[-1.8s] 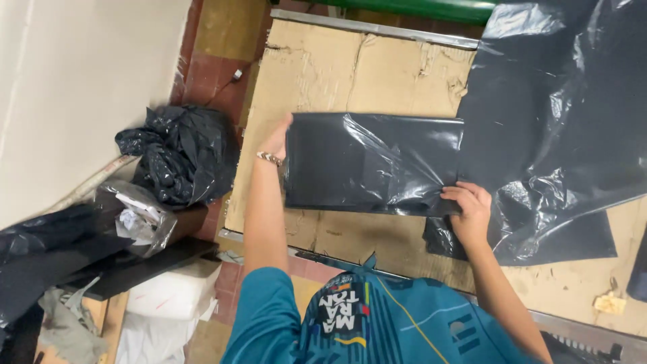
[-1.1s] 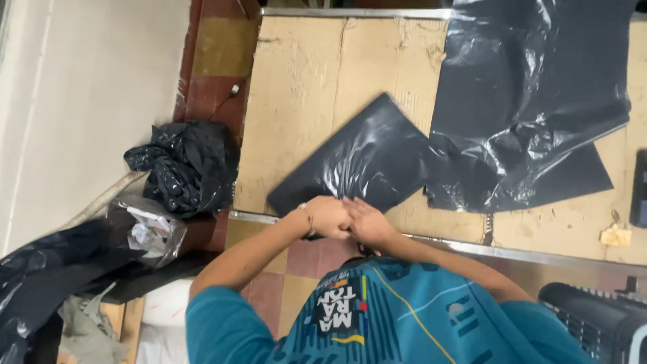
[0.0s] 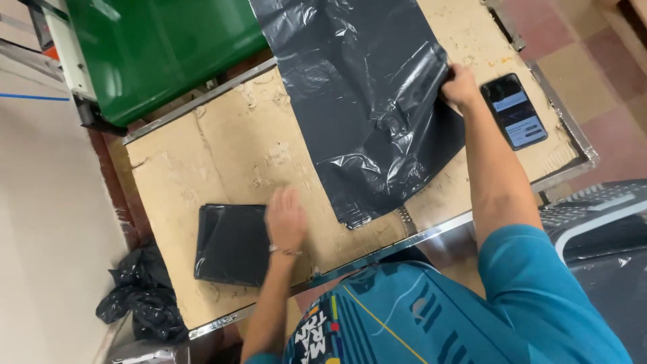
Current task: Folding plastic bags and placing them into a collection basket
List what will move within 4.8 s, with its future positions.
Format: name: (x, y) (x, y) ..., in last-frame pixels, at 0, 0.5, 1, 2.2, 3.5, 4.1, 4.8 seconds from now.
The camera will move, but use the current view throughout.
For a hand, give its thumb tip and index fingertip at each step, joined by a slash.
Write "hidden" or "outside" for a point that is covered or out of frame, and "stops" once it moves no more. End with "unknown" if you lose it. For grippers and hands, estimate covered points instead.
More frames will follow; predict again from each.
black plastic bag: (359, 86) (363, 98) (373, 109) (345, 110) (370, 154) (371, 156) (404, 169)
left hand: (295, 210)/(292, 195) (329, 195)/(337, 189) (366, 228)/(341, 191) (229, 77)/(243, 67) (290, 149)/(291, 146) (353, 187)/(331, 160) (360, 144)/(371, 171)
right hand: (446, 84)/(441, 72) (442, 105)/(440, 101) (440, 121)/(440, 106) (398, 33)/(407, 21) (456, 140)/(444, 140) (386, 141)/(386, 117) (416, 227)/(412, 213)

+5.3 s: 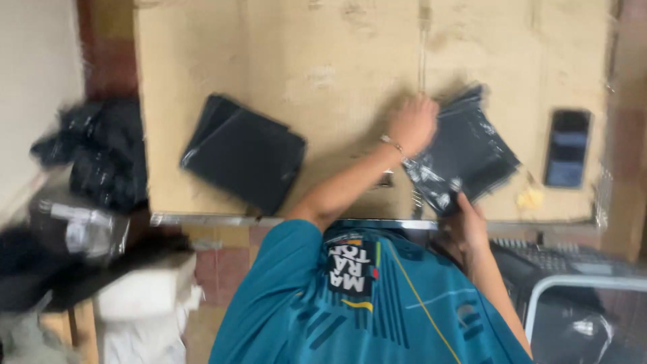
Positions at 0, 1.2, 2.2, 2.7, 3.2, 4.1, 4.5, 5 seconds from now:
black plastic bag: (244, 154) (260, 160) outside hidden hidden hidden hidden hidden
black plastic bag: (462, 152) (257, 149) outside (559, 347) hidden hidden hidden hidden
black plastic bag: hidden hidden hidden hidden outside (220, 35) (241, 105) (248, 115)
left hand: (434, 123)/(431, 116) (238, 135)/(207, 118) (373, 220)/(380, 197) (302, 151)/(303, 141) (253, 5)/(267, 12) (243, 171)/(236, 165) (249, 160)/(250, 145) (254, 166)/(244, 131)
right hand: (460, 193)/(459, 195) (255, 234)/(239, 207) outside (565, 359)/outside (473, 22)/(448, 20) (384, 163)/(351, 173) (326, 178)/(339, 169) (336, 184)/(343, 168)

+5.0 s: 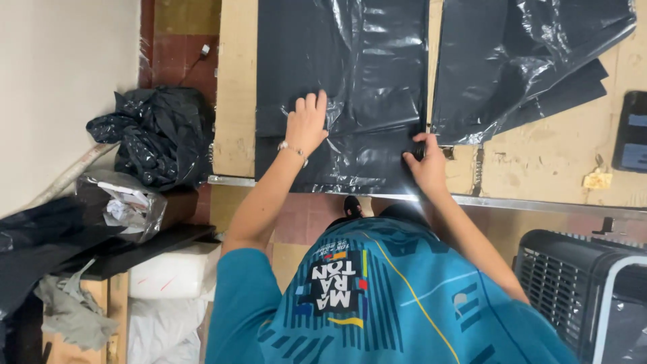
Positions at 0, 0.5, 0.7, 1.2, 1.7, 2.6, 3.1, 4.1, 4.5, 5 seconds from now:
black plastic bag: (342, 71) (341, 74) (341, 82) (345, 90) (345, 86) (384, 158) (357, 37) (355, 63) (363, 93) (361, 99)
left hand: (324, 134)/(321, 97) (325, 147)/(317, 126) (334, 153)/(310, 152) (347, 129)/(314, 123) (351, 167)/(351, 169) (211, 284)/(228, 265) outside (258, 11)/(290, 44) (297, 87)/(277, 72) (323, 148)/(304, 109)
right hand: (407, 154)/(416, 137) (410, 141)/(406, 140) (411, 140)/(405, 140) (415, 131)/(405, 137) (416, 117)/(406, 136) (523, 271)/(497, 257) outside (426, 67)/(413, 60) (400, 133)/(402, 102) (388, 90)/(402, 59)

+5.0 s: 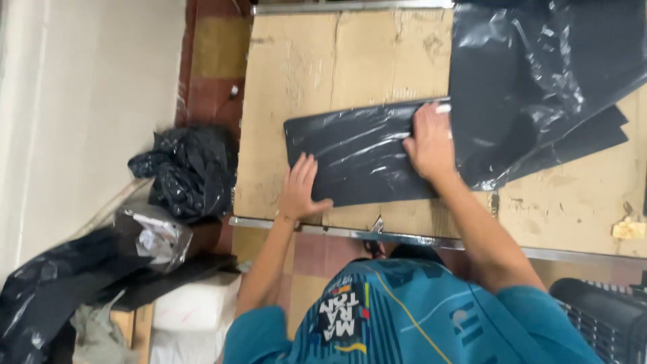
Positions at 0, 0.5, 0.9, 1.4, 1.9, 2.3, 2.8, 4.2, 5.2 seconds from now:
black plastic bag: (369, 154) (379, 181) (390, 170) (343, 152) stops
black plastic bag: (541, 76) (541, 76) (541, 76) (509, 71) (518, 51) (528, 156) (479, 105) (478, 108) (486, 143)
left hand: (335, 196)/(317, 159) (356, 187)/(358, 191) (341, 158)/(330, 156) (470, 185)/(463, 146) (467, 147)/(481, 139) (453, 296)/(467, 279) outside (510, 89)/(516, 80) (446, 186)/(436, 169)
right hand: (397, 141)/(409, 113) (372, 230)/(366, 222) (416, 196)/(411, 207) (631, 87)/(637, 84) (634, 94)/outside outside (631, 104)/(631, 92) (587, 27)/(606, 17) (549, 208)/(553, 170)

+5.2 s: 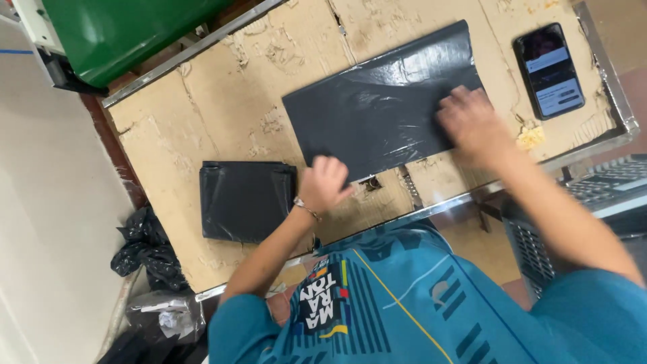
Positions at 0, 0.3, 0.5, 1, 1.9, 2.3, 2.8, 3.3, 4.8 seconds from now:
black plastic bag: (248, 200) (248, 200) (248, 200) (248, 200) (258, 193) (261, 212) (514, 290) (614, 355) hidden
black plastic bag: (382, 106) (401, 110) (417, 129) (450, 109) (251, 192) (258, 210) (578, 276) (629, 360) hidden
left hand: (351, 179)/(338, 165) (384, 188)/(375, 185) (400, 113)/(399, 135) (408, 91)/(394, 77) (217, 196)/(203, 200) (231, 202)/(217, 190) (517, 289)/(512, 241) (610, 324)/(594, 312) (184, 64)/(206, 59)
right hand: (452, 150)/(438, 115) (381, 183)/(378, 163) (414, 191)/(405, 180) (465, 148)/(456, 151) (281, 210)/(287, 192) (280, 198)/(276, 159) (574, 312)/(579, 295) outside (356, 2)/(351, 3)

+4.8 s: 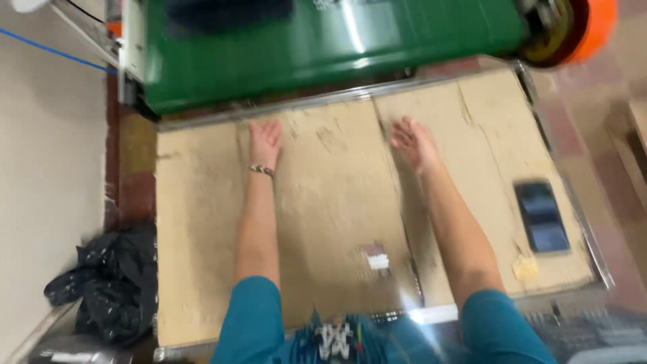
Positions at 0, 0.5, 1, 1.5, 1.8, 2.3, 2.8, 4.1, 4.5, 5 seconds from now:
black plastic bag: (227, 15) (248, 61) (271, 155) (320, 349) (248, 254) (263, 207) (259, 203) (263, 234) (266, 248) (263, 259)
black plastic bag: hidden (398, 53) (418, 160) stops
left hand: (252, 124)/(269, 126) (235, 120)/(238, 125) unknown
right hand: (410, 126)/(402, 124) (383, 112)/(393, 91) (371, 251)/(370, 243) outside/(349, 353) (345, 231)/(343, 219) (362, 254)/(368, 250) (360, 243)/(366, 236) (325, 211)/(319, 213) (347, 266)/(334, 255) (277, 305)/(265, 288)

